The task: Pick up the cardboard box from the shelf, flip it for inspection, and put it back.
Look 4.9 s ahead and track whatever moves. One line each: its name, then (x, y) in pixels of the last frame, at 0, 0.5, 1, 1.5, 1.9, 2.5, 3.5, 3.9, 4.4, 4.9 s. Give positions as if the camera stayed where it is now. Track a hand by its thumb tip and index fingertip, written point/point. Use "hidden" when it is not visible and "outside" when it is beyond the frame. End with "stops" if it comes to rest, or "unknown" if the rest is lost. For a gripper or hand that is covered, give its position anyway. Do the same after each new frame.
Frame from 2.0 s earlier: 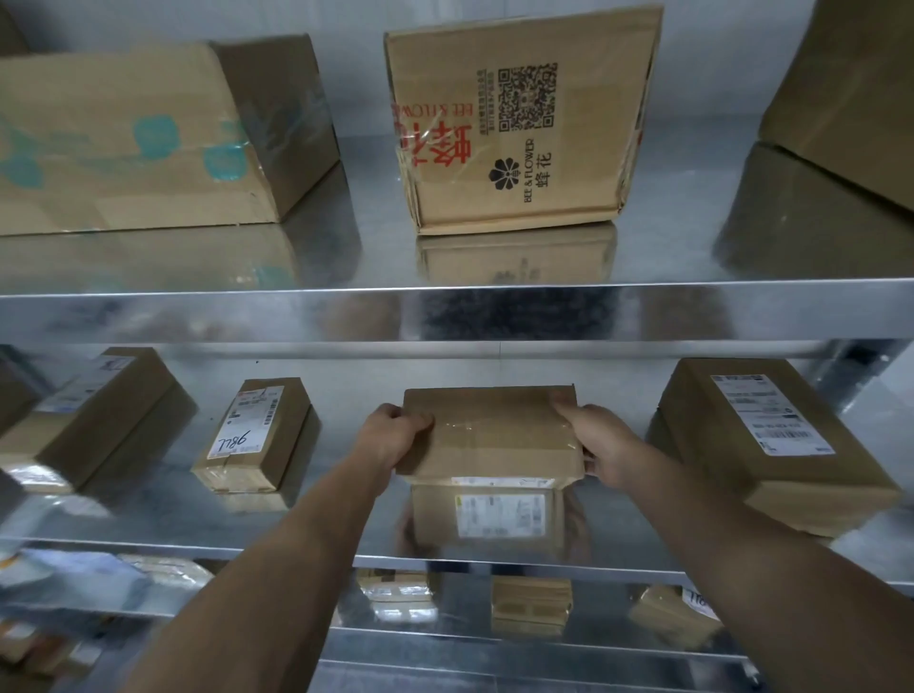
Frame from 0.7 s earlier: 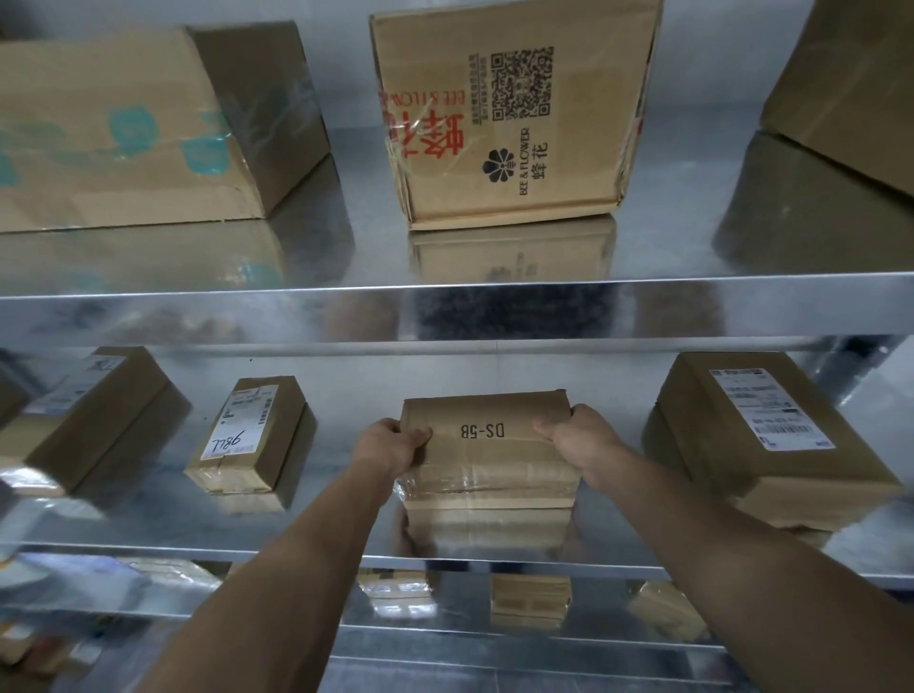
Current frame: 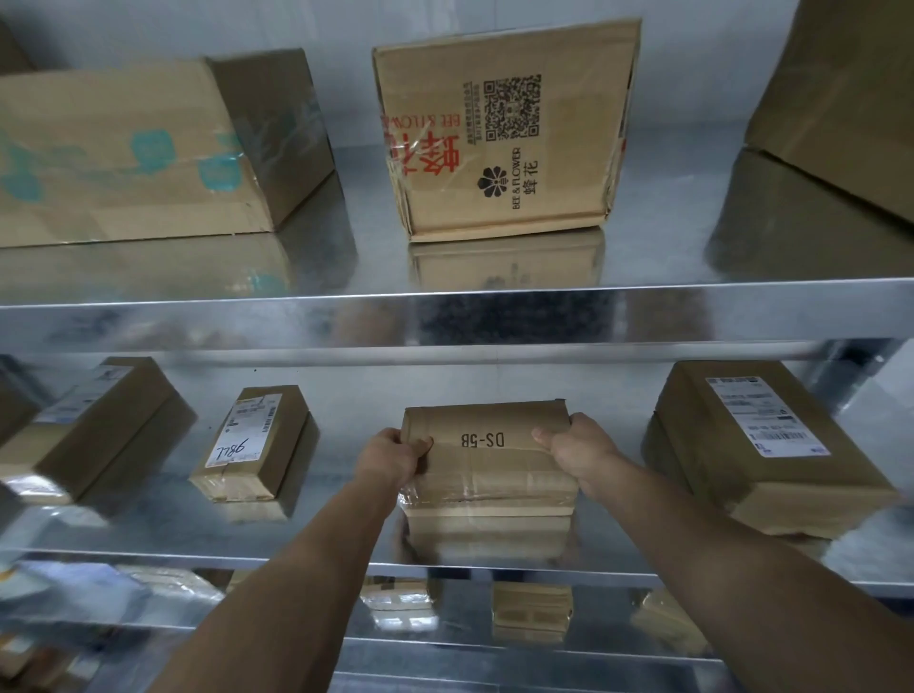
narrow taped cardboard box marked DS-5B and 7786: (488, 456) (487, 456) (480, 448) (482, 445) (484, 455) (479, 423) (489, 430) (477, 431) (480, 421) (492, 411)
left hand: (430, 440)/(418, 446) (426, 438)/(418, 441) (412, 434)/(407, 421) (415, 415)/(405, 433) (425, 430)/(405, 445) (419, 384)/(401, 394) (468, 360)/(471, 354) (458, 373)/(449, 349) (448, 358)/(450, 344) (444, 379)/(454, 379)
right hand: (532, 425)/(558, 423) (531, 426)/(554, 431) (546, 389)/(553, 406) (529, 413)/(546, 406) (531, 430)/(554, 415) (540, 394)/(544, 403) (511, 363)/(503, 392) (489, 374)/(490, 394) (503, 346)/(502, 376) (524, 379)/(516, 376)

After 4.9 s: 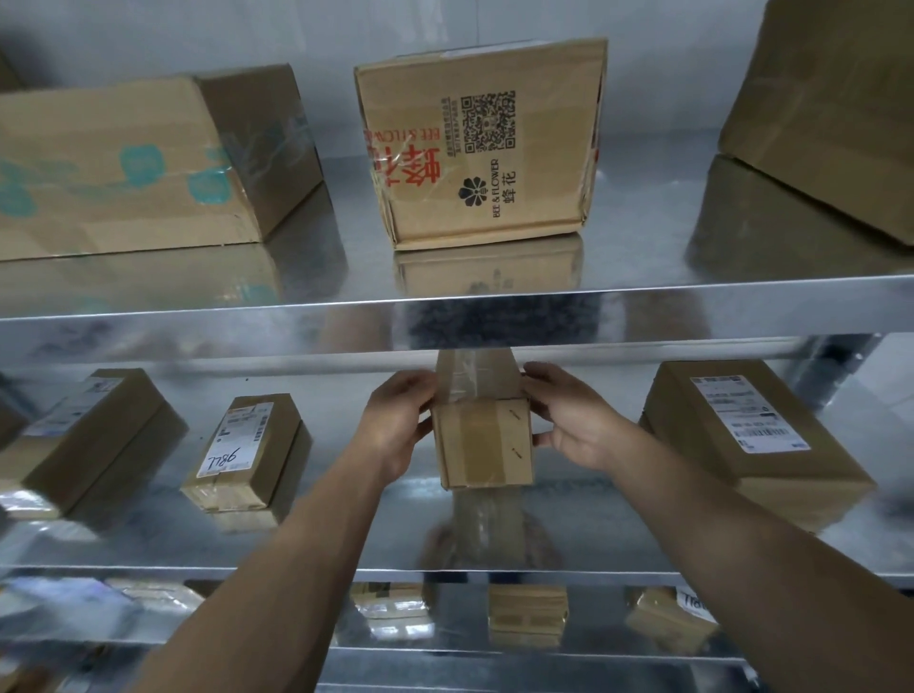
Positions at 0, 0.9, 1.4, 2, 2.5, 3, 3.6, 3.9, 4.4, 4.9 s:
left hand: (433, 384)/(443, 384) (429, 433)/(442, 407) (448, 422)/(460, 433) (431, 436)/(434, 410) (429, 427)/(453, 437) (446, 446)/(452, 436) (449, 444)/(449, 438) (449, 436)/(436, 440) (452, 439)/(436, 442) (457, 406)/(439, 390)
right hand: (513, 382)/(505, 380) (522, 446)/(508, 396) (506, 400)/(503, 379) (491, 414)/(501, 404) (494, 441)/(501, 410) (493, 447)/(495, 418) (496, 438)/(488, 415) (496, 438)/(499, 438) (498, 440)/(501, 438) (516, 412)/(526, 404)

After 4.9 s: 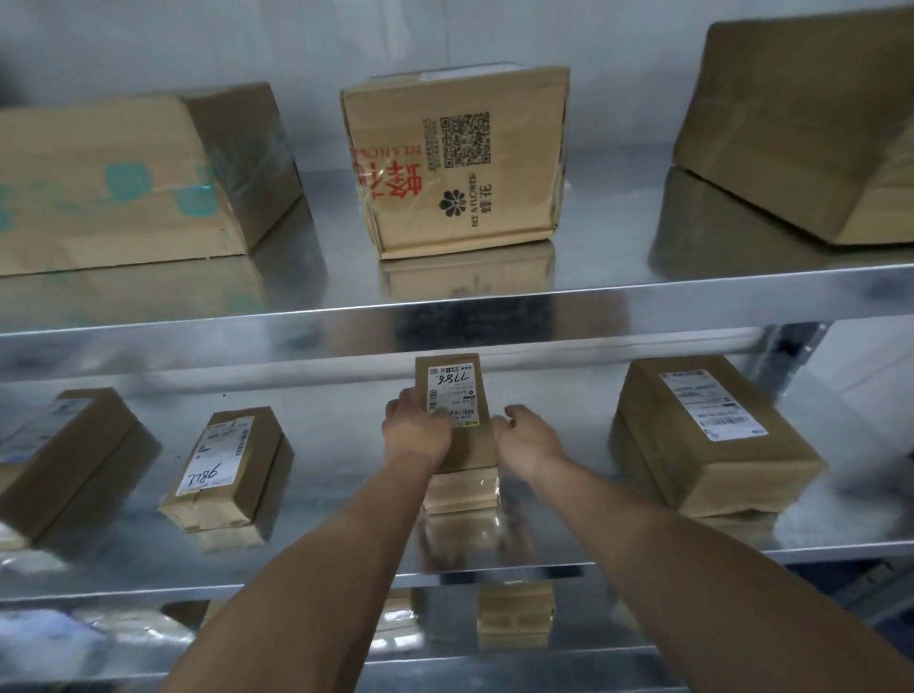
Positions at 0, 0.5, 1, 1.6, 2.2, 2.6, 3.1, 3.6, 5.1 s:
wider brown cardboard box with white shipping label: (715, 434) (715, 434) (715, 434) (714, 432) (696, 434) (702, 431) (702, 431) (705, 412) (720, 426)
left hand: (439, 411)/(421, 395) (560, 400)/(540, 387) (655, 407)/(622, 403) (688, 419)/(660, 419) (667, 431)/(655, 421) (667, 427)/(662, 423) (670, 429)/(672, 420) (638, 405)/(656, 424) (653, 401)/(660, 410)
right hand: (497, 413)/(506, 406) (612, 371)/(604, 362) (747, 368)/(727, 375) (765, 407)/(742, 416) (737, 399)/(721, 429) (737, 391)/(723, 418) (748, 381)/(711, 415) (772, 373)/(751, 409) (766, 381)/(747, 408)

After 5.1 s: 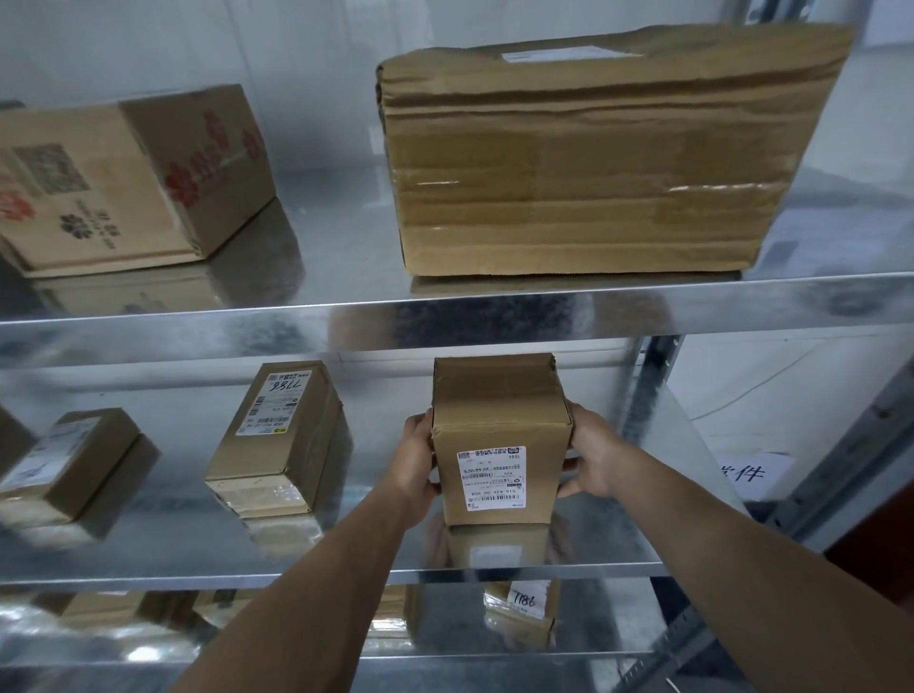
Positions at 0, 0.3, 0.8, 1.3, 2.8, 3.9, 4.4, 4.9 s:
wider brown cardboard box with white shipping label: (500, 440) (500, 438) (497, 405) (494, 417) (512, 436) (508, 445) (510, 449) (505, 429)
left hand: (432, 414)/(447, 423) (432, 412)/(447, 420) (427, 394)/(442, 389) (422, 397)/(439, 392) (422, 423)/(436, 405) (446, 414)/(470, 418) stops
right hand: (543, 397)/(527, 423) (544, 401)/(530, 425) (555, 389)/(540, 401) (555, 381)/(543, 389) (568, 395)/(542, 419) (544, 404)/(516, 440) (543, 414)/(519, 447) (540, 399)/(532, 441)

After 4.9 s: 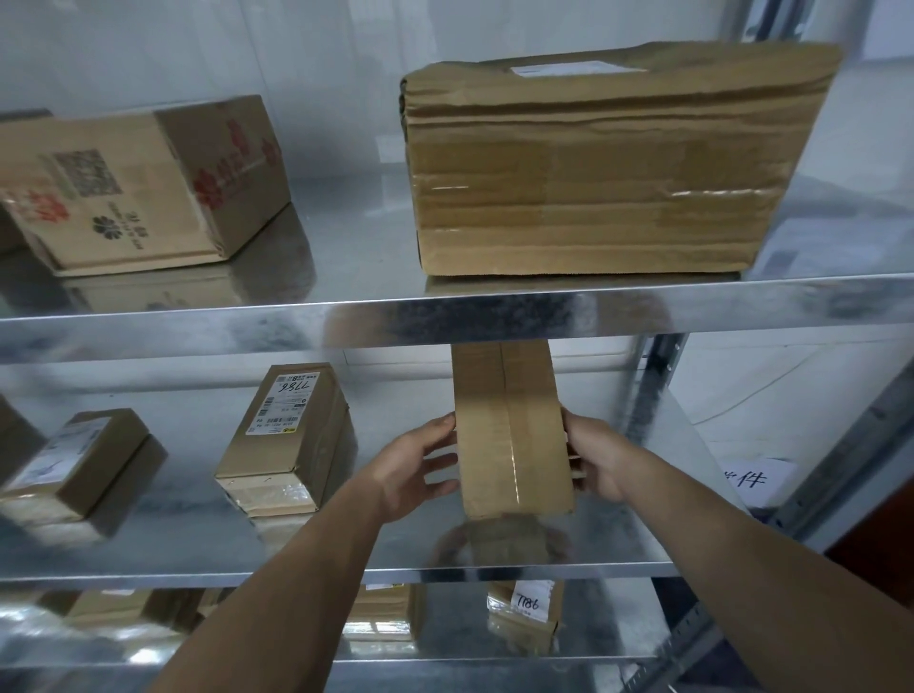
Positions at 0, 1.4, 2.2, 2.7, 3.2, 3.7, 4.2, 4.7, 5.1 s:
left hand: (454, 416)/(472, 421) (460, 429)/(467, 424) (460, 427)/(478, 435) (449, 389)/(469, 407) (449, 388)/(466, 387) (456, 409)/(464, 403) (458, 403)/(460, 400) (449, 400)/(462, 405) (446, 402)/(454, 392)
right hand: (545, 399)/(538, 440) (552, 406)/(548, 440) (548, 399)/(538, 428) (549, 391)/(532, 392) (550, 380)/(541, 383) (543, 387)/(534, 389) (544, 387)/(536, 389) (571, 400)/(562, 375) (573, 413)/(552, 397)

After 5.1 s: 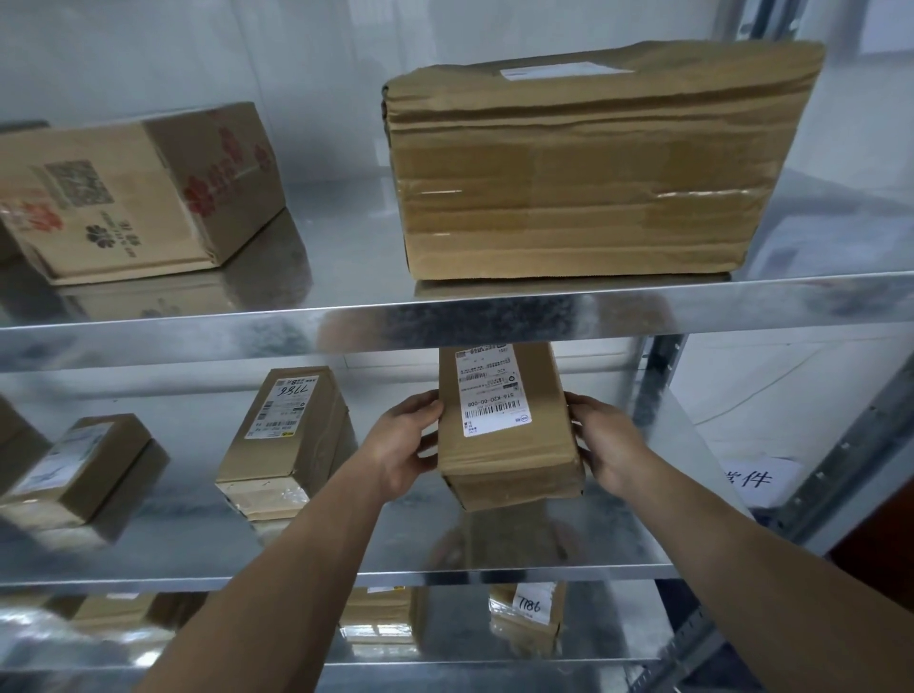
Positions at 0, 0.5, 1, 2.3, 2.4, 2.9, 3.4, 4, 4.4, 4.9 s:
wider brown cardboard box with white shipping label: (508, 426) (509, 458) (502, 466) (494, 443) (494, 439) (493, 432) (494, 443) (491, 441) (498, 440) (497, 437)
left hand: (442, 405)/(450, 395) (457, 438)/(456, 431) (469, 446)/(458, 438) (442, 416)/(451, 429) (431, 396)/(448, 429) (434, 368)/(455, 405) (457, 390)/(460, 417) (452, 391)/(454, 414) (449, 374)/(455, 418) (405, 419)/(414, 446)
right hand: (571, 415)/(549, 398) (536, 425)/(523, 451) (520, 447)/(523, 464) (550, 396)/(538, 430) (559, 386)/(544, 424) (545, 357)/(530, 391) (511, 385)/(522, 411) (511, 384)/(520, 408) (520, 380)/(526, 404) (560, 406)/(546, 421)

